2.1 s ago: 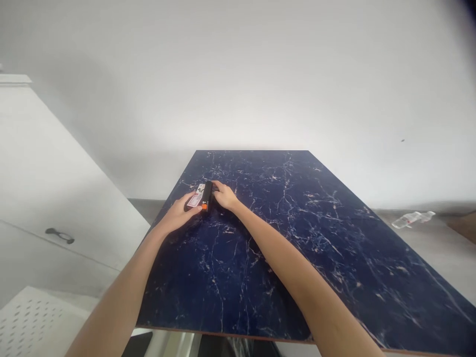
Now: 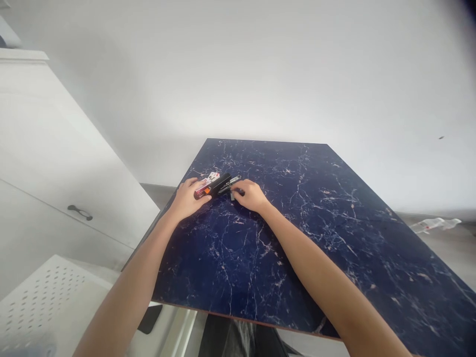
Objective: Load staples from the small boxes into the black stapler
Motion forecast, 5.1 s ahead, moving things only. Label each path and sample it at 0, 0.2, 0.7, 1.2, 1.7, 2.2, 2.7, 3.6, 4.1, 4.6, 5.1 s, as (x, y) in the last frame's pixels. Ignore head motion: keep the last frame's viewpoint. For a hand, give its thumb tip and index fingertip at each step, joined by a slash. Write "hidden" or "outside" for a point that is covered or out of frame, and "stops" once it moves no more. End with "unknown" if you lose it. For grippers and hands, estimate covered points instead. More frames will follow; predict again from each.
small red and white staple box: (202, 190) (202, 190) (204, 187) (201, 185) (192, 190) (222, 212) stops
small red and white staple box: hidden hidden hidden hidden (204, 186) (204, 186) (204, 187) (192, 183) (201, 216) stops
left hand: (209, 196)/(205, 182) (209, 197)/(206, 182) (212, 197)/(210, 184) (204, 194)/(205, 182) (195, 186)/(197, 181) (203, 188)/(202, 185) (202, 192)/(200, 188) (188, 184)/(186, 180) (203, 199)/(198, 203) (207, 195)/(207, 182) (225, 211)/(227, 198)
right hand: (235, 191)/(230, 188) (241, 183)/(238, 176) (227, 187)/(229, 170) (237, 184)/(235, 172) (237, 187)/(231, 180) (235, 188)/(229, 182) (235, 190)/(229, 183) (234, 190)/(227, 185) (234, 189)/(227, 185) (234, 191)/(228, 182) (232, 196)/(228, 191)

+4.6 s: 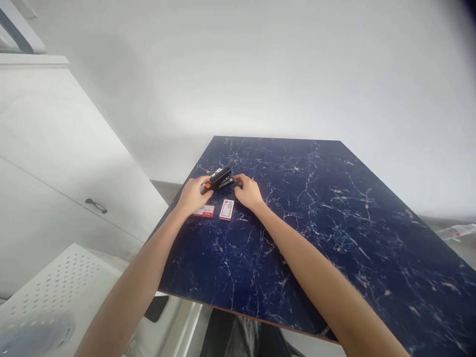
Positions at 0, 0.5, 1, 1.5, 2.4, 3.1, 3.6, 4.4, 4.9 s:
small red and white staple box: (227, 209) (228, 208) (222, 197) stops
small red and white staple box: (205, 211) (205, 211) (205, 211) (205, 211) (205, 211) (205, 211) (207, 209) (224, 186) (222, 185)
left hand: (212, 191)/(213, 178) (230, 208)/(232, 194) (216, 194)/(224, 189) (202, 193)/(204, 189) (210, 188)/(210, 176) (206, 188)/(209, 183) (203, 215)/(207, 206) (216, 186)/(217, 181) (216, 186)/(213, 183)
right hand: (239, 188)/(233, 179) (237, 193)/(233, 187) (233, 192)/(236, 193) (241, 188)/(239, 189) (238, 181)/(231, 171) (241, 184)/(238, 184) (233, 189)/(230, 188) (236, 184)/(233, 183) (236, 188)/(235, 185)

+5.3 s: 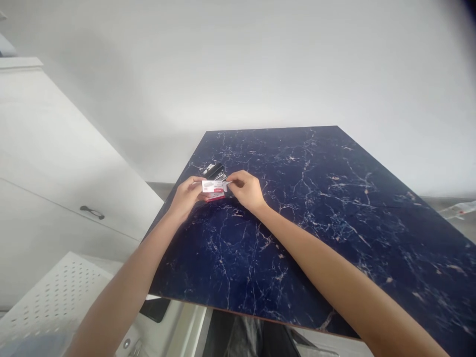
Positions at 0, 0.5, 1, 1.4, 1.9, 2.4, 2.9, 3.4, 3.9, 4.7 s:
small red and white staple box: (213, 186) (210, 184) (213, 185) (215, 186) (216, 186) (216, 186) (217, 184) (219, 184) (211, 191) (203, 189)
left hand: (206, 185)/(205, 181) (204, 184)/(201, 181) (209, 185)/(205, 184) (211, 185)/(207, 185) (212, 186)/(208, 185) (210, 185)/(207, 184) (209, 185)/(207, 182) (211, 191)/(213, 185) (208, 194)/(211, 188) (210, 195)/(207, 188)
right hand: (231, 183)/(226, 182) (230, 184)/(226, 181) (230, 182)/(227, 178) (232, 179)/(232, 175) (230, 179)/(231, 178) (228, 180)/(230, 175) (232, 176)/(228, 177) (228, 179)/(231, 179) (223, 193)/(219, 181) (217, 197)/(215, 173)

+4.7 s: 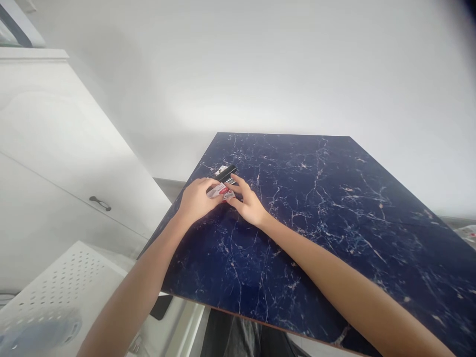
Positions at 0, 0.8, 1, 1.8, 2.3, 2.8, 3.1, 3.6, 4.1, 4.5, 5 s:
black stapler with orange button: (227, 174) (224, 179) (224, 180) (296, 214) (325, 208) (334, 210) stops
small red and white staple box: (229, 195) (225, 197) (225, 195) (290, 228) (310, 231) stops
small red and white staple box: (217, 190) (279, 248) (279, 248) (279, 248) (279, 248) (279, 248) (287, 241) (296, 222) (283, 206) (286, 212) (283, 209)
white staple box with black picture: (221, 170) (218, 172) (220, 172) (292, 199) (316, 194) stops
left hand: (223, 196)/(221, 189) (224, 200)/(219, 175) (226, 201)/(218, 174) (290, 230)/(282, 195) (282, 210)/(285, 203) (276, 210)/(279, 204) (285, 249)/(297, 236) (295, 225)/(301, 212) (280, 204)/(277, 199) (282, 207)/(282, 206) (283, 206)/(280, 204)
right hand: (230, 199)/(230, 175) (228, 161)/(220, 162) (226, 161)/(221, 170) (296, 194)/(286, 196) (319, 217)/(315, 205) (343, 210)/(337, 201) (337, 219)/(327, 214) (318, 225)/(307, 210) (326, 211)/(316, 203) (317, 219)/(307, 218) (331, 207)/(323, 205)

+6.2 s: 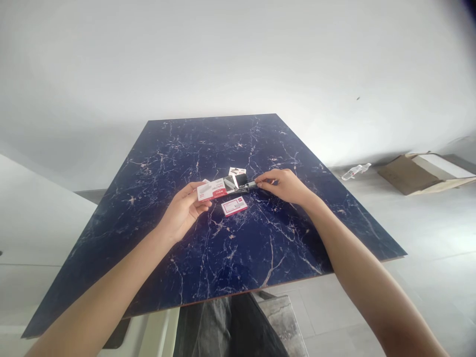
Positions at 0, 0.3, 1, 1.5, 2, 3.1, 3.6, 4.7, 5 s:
black stapler with orange button: (239, 182) (239, 182) (239, 182) (239, 182) (239, 182) (239, 182) (227, 188) (235, 195) (235, 195)
small red and white staple box: (234, 206) (234, 206) (234, 206) (234, 206) (234, 206) (234, 206) (234, 206) (253, 202) (219, 192)
small red and white staple box: (212, 189) (212, 190) (214, 191) (222, 193) (226, 194) (225, 197) (211, 238) stops
small red and white staple box: (205, 184) (205, 184) (205, 184) (205, 184) (205, 184) (205, 184) hidden (220, 209) (221, 218)
left hand: (205, 189)/(206, 186) (205, 190)/(206, 185) (207, 190)/(209, 186) (212, 193)/(214, 187) (216, 198)/(217, 192) (227, 212)/(225, 193) (217, 198)/(218, 179) (223, 218)/(230, 202) (207, 203)/(212, 189)
right hand: (261, 184)/(254, 183) (259, 184)/(254, 184) (258, 185)/(253, 186) (241, 188)/(240, 186) (243, 191)/(244, 186) (240, 194)/(230, 186) (246, 200)/(248, 167) (253, 214)/(253, 202) (226, 209)/(225, 195)

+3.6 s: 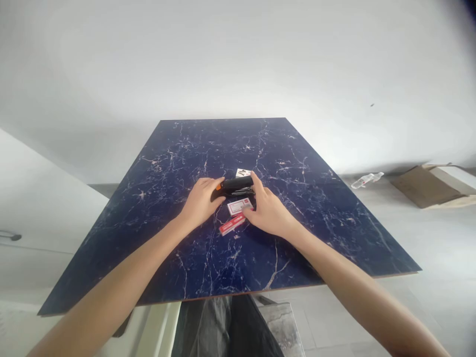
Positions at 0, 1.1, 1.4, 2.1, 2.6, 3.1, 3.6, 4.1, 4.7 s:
black stapler with orange button: (234, 187) (243, 195) stops
small red and white staple box: (239, 206) (259, 203) (227, 190) (229, 208) (229, 208) hidden hidden hidden hidden
small red and white staple box: (232, 224) (232, 224) (232, 224) (222, 189) (223, 197) (229, 208) (232, 200) stops
white staple box with black picture: (243, 174) (243, 174) (243, 174) (244, 169) (251, 176) (252, 177) (253, 175) (233, 169) (227, 177)
left hand: (223, 197)/(225, 179) (228, 216)/(236, 202) (214, 201)/(220, 188) (218, 197)/(218, 192) (223, 202)/(222, 196) (229, 223)/(230, 207) (233, 218)/(233, 181) (228, 210)/(215, 173) (223, 196)/(224, 178)
right hand: (252, 201)/(256, 168) (258, 214)/(259, 203) (232, 208)/(232, 194) (253, 181)/(240, 169) (250, 183)/(247, 173) (251, 183)/(247, 172) (250, 182)/(252, 171) (230, 179)/(235, 169) (238, 176)/(238, 173)

